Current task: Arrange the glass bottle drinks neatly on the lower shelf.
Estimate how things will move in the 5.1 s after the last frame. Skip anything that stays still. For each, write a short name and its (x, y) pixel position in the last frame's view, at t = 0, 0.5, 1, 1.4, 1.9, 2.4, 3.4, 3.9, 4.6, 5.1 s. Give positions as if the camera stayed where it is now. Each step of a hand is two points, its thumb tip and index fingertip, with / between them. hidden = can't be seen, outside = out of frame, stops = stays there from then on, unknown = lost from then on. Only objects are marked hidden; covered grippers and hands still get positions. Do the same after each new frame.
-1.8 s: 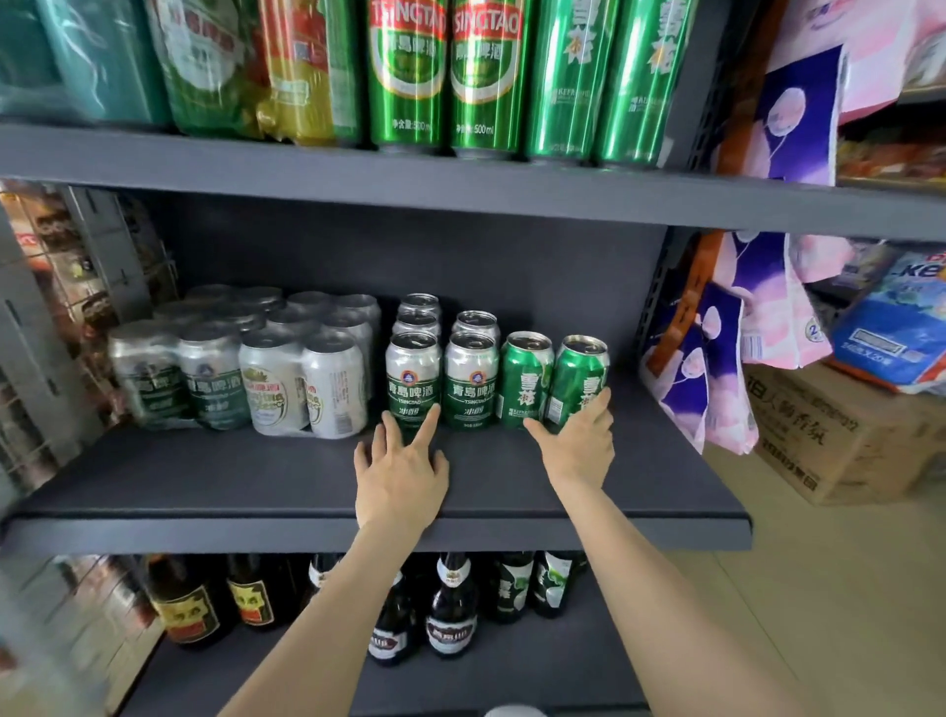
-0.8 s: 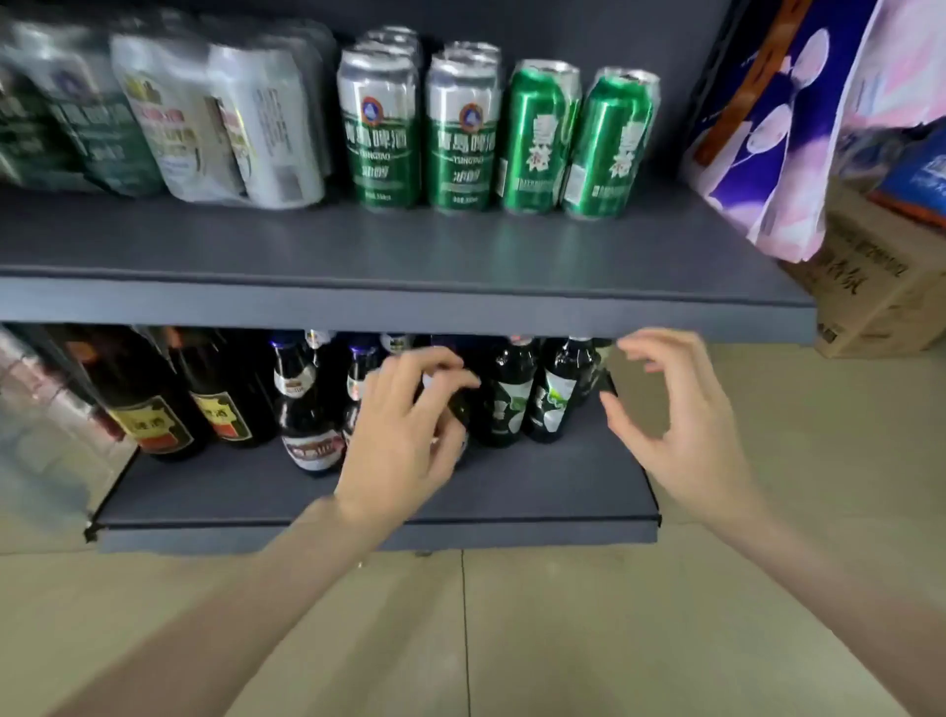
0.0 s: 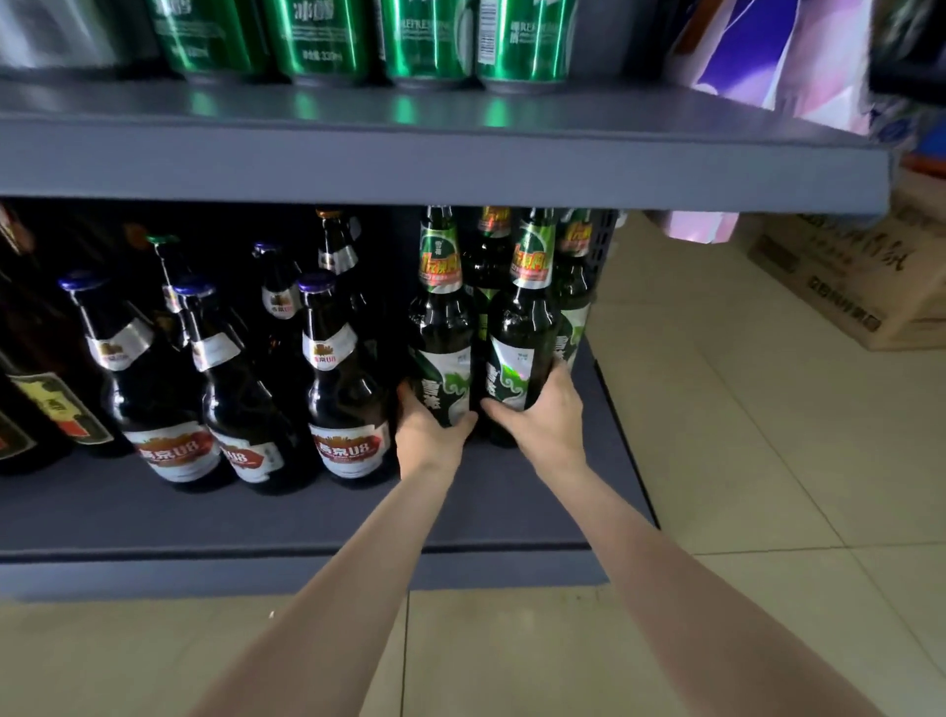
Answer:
green Snow beer bottle: (440, 340) (444, 332) (458, 334) (469, 339) (473, 349) (447, 333) (421, 303) stops
green Snow beer bottle: (522, 328) (593, 349) stops
green Snow beer bottle: (488, 281) (488, 281) (488, 281) (488, 281) (488, 281) (488, 281) (476, 283) (477, 290) (469, 275) (469, 275)
left hand: (471, 407)/(411, 375) (471, 412)/(420, 379) (482, 425)/(432, 383) (493, 433)/(436, 392) (453, 454)/(431, 416) (369, 457)/(325, 449) (366, 450)/(323, 450) stops
right hand: (484, 401)/(532, 357) (538, 435)/(589, 386) (539, 440)/(583, 404) (539, 441)/(587, 399) (472, 451)/(516, 385) (416, 422)/(459, 375) (459, 338)/(518, 316) (461, 349)/(515, 333) (442, 372)/(483, 346) (399, 369)/(442, 345)

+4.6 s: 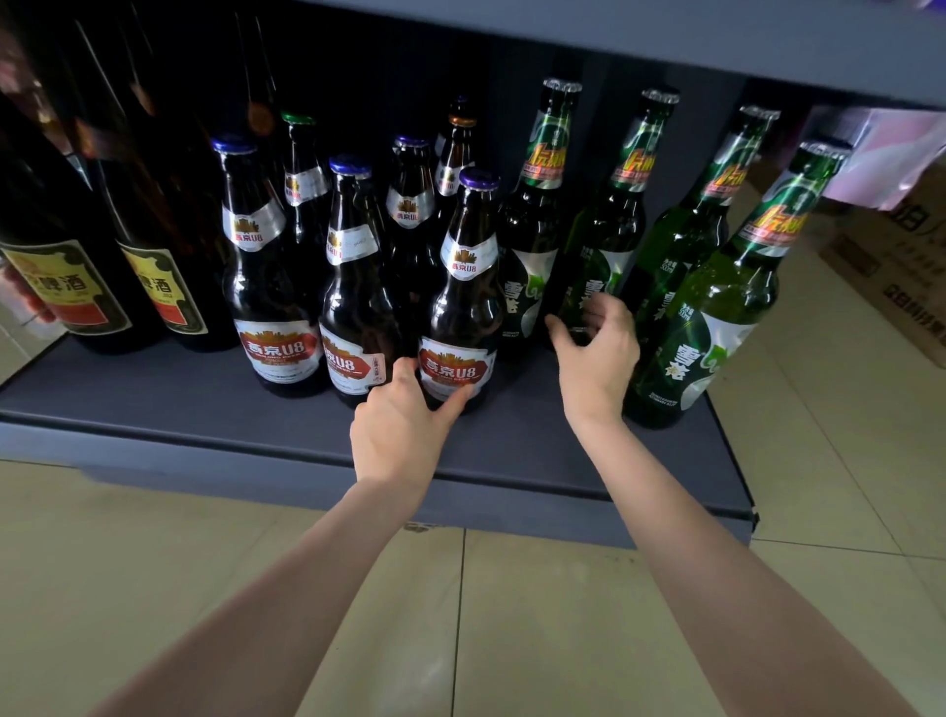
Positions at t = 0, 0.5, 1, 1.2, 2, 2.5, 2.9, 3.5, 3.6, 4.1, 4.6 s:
green Snow beer bottle: (531, 237) (535, 233) (598, 276) (606, 282) (599, 272) (610, 269) (618, 266) (619, 265) (619, 264) (618, 258) (624, 267)
green Snow beer bottle: (721, 299) (721, 299) (721, 299) (721, 299) (714, 297) (700, 288) (702, 281) (699, 278) (698, 276) (695, 269) (694, 278)
left hand: (470, 376)/(419, 372) (468, 377)/(416, 371) (464, 379)/(416, 383) (458, 397)/(430, 416) (588, 395)/(539, 321) (598, 387)/(546, 313) (605, 382)/(557, 309) (604, 382)/(560, 308) (604, 381)/(560, 308) (605, 373)/(559, 303) (563, 413)/(545, 338)
right hand: (547, 312)/(591, 291) (500, 303)/(544, 286) (543, 344)/(596, 324) (553, 347)/(606, 323) (631, 398)/(680, 370) (626, 391)/(672, 344) (623, 389)/(659, 337) (622, 384)/(658, 336) (622, 382)/(658, 335) (618, 373)/(657, 326) (630, 422)/(671, 370)

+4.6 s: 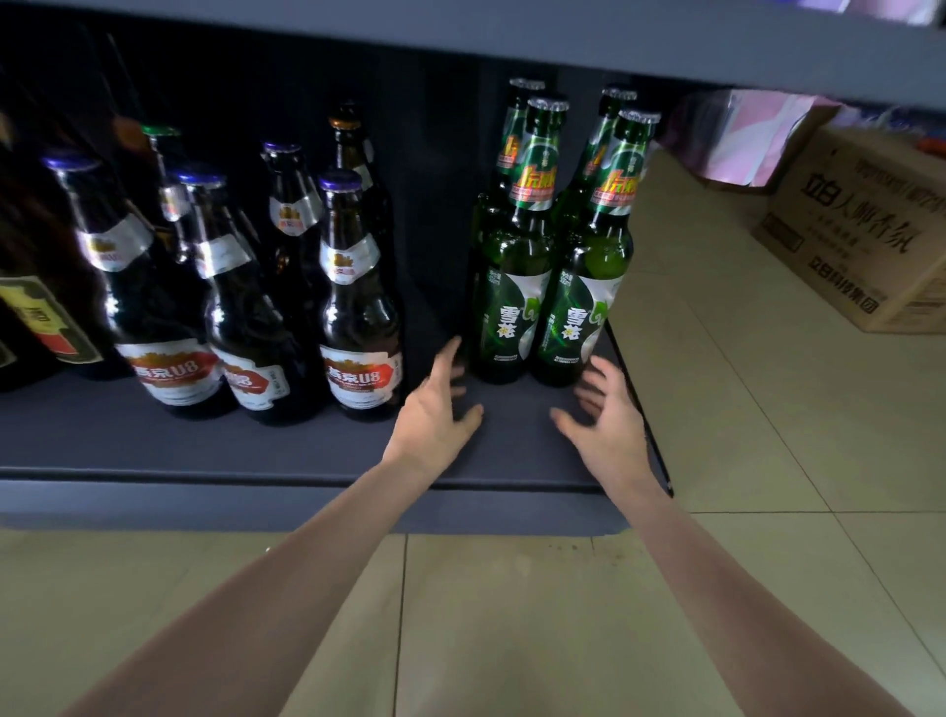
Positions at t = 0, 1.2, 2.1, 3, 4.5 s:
brown U8 beer bottle with blue cap: (358, 310) (406, 271) (416, 253) (412, 251) (423, 173)
brown U8 beer bottle with blue cap: (245, 313) (255, 307) (253, 309) (255, 308) (412, 288)
left hand: (480, 409)/(457, 336) (287, 386)/(223, 373) (286, 388)/(228, 370) (305, 396)/(226, 367) (437, 381)/(380, 345)
right hand: (548, 412)/(586, 357) (374, 331)/(452, 300) (399, 312)/(460, 292) (402, 328)/(453, 312) (485, 366)/(530, 352)

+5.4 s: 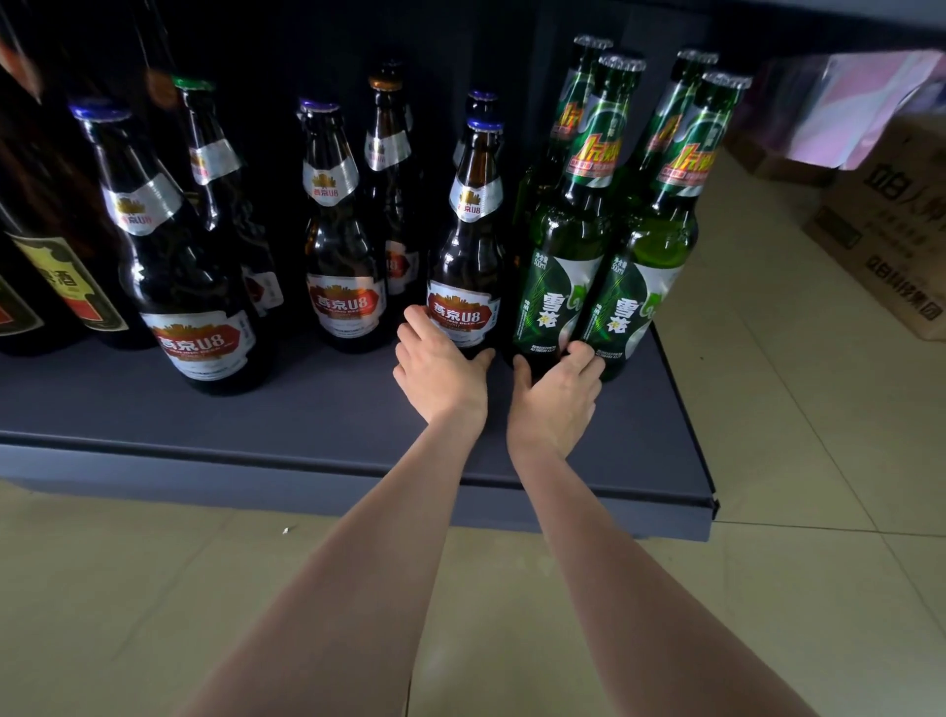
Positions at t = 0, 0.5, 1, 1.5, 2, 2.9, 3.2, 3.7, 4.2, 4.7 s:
green Snow beer bottle: (650, 244) (650, 244) (650, 244) (650, 244) (653, 250) (615, 213) stops
brown U8 beer bottle with blue cap: (174, 269) (174, 269) (174, 269) (174, 269) (174, 269) (174, 269) (189, 271) (196, 273) (190, 274) (181, 276)
brown U8 beer bottle with blue cap: (341, 241) (341, 241) (341, 241) (341, 241) (341, 241) (341, 241) (341, 241) (361, 254) (371, 255) (486, 331)
left hand: (488, 346)/(422, 316) (484, 350)/(424, 320) (490, 342)/(418, 288) (492, 347)/(423, 306) (521, 350)/(414, 314) (405, 357)/(375, 319) (237, 367)/(185, 362) (233, 371)/(177, 368) (231, 377)/(188, 377) (322, 332)/(290, 328)
right hand: (523, 355)/(568, 346) (523, 353)/(568, 346) (526, 353)/(568, 344) (525, 350)/(566, 341) (577, 351)/(633, 337) (556, 373)/(588, 348) (349, 340)/(402, 286) (326, 302)/(404, 279) (336, 301)/(415, 276) (439, 389)/(508, 351)

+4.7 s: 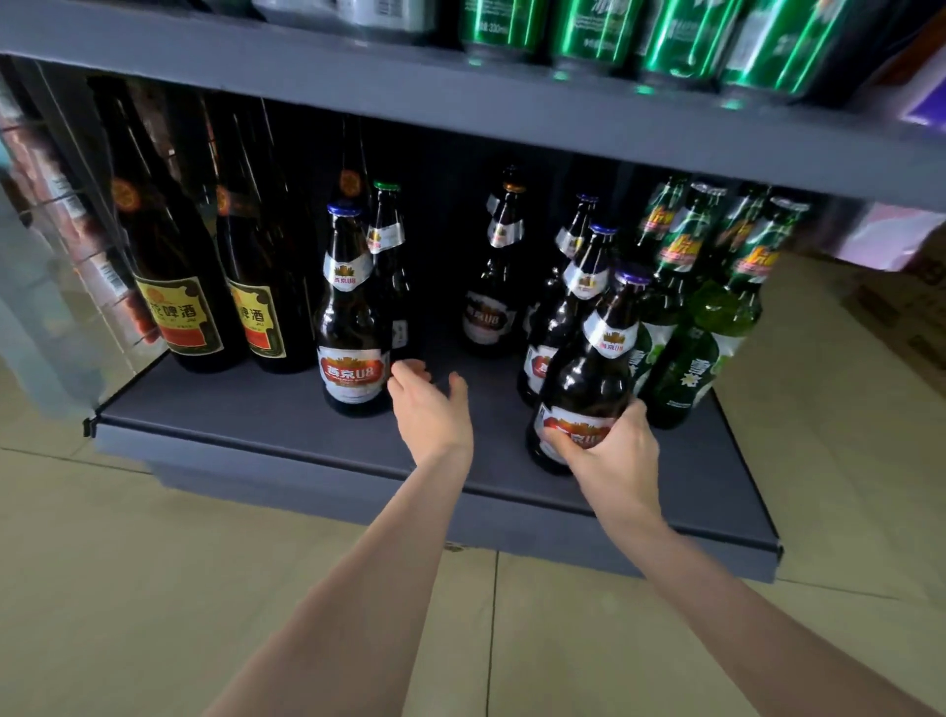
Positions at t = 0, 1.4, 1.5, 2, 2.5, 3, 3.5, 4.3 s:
brown U8 beer bottle with blue cap: (590, 381) (683, 384) stops
brown U8 beer bottle with orange cap: (495, 276) (503, 345) (518, 361) (584, 378) stops
brown U8 beer bottle with dark cap: (494, 210) (494, 210) (494, 210) (494, 210) (494, 210) (485, 246) (477, 257) (491, 203)
left hand: (448, 371)/(421, 366) (530, 402)/(479, 350) (546, 420)/(494, 361) (606, 437)/(547, 370) (384, 347)/(310, 315) (398, 345)/(321, 300) (392, 343)/(318, 296) (392, 371)/(329, 339)
right hand: (545, 426)/(601, 399) (546, 447)/(566, 393) (553, 445)/(570, 390) (607, 459)/(609, 411) (433, 371)/(473, 327) (447, 292)/(515, 271) (458, 302)/(512, 302) (421, 451)/(462, 406)

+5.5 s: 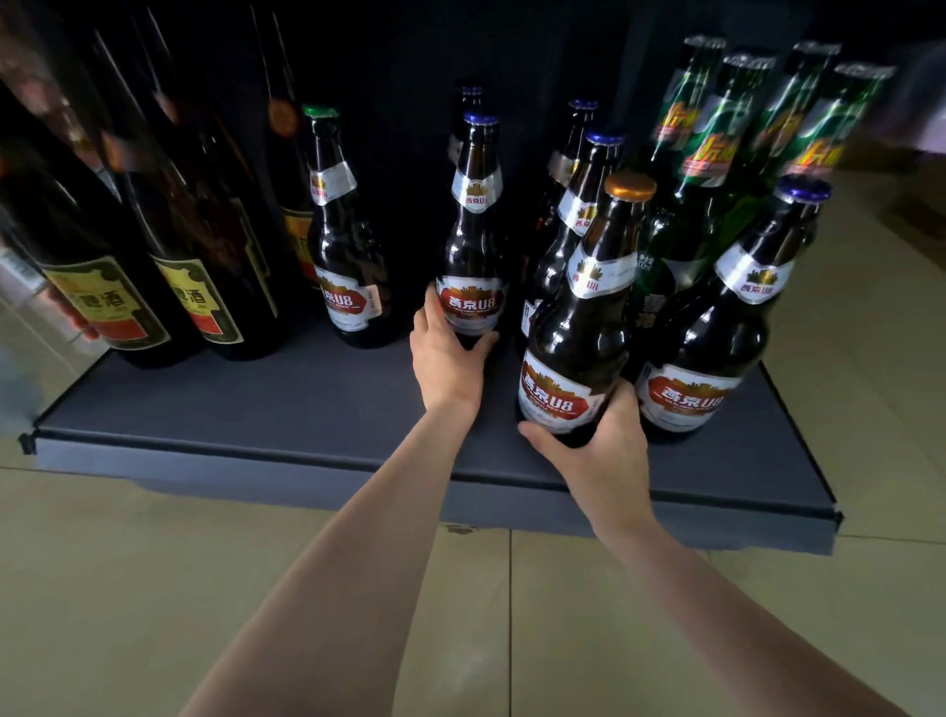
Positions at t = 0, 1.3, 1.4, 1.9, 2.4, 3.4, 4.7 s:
brown U8 beer bottle with blue cap: (565, 244) (565, 244) (565, 244) (565, 244) (565, 244) (566, 269) (568, 263)
brown U8 beer bottle with blue cap: (473, 248) (467, 224) (468, 220) (454, 153) stops
brown U8 beer bottle with orange cap: (579, 328) (580, 329) (579, 327) (555, 328) (459, 278) (473, 266) (470, 260)
brown U8 beer bottle with green cap: (346, 241) (346, 241) (346, 241) (346, 241) (346, 241) (346, 241) (384, 230)
left hand: (493, 330)/(431, 280) (485, 308)/(430, 263) (486, 305)/(436, 262) (450, 339)/(432, 314) (416, 396)/(404, 337) (497, 352)/(430, 317) (419, 310)/(361, 261)
right hand: (519, 423)/(583, 374) (518, 427)/(580, 372) (518, 426)/(578, 373) (503, 426)/(564, 367) (431, 375)/(484, 326) (527, 351)/(578, 342) (447, 344)/(502, 329)

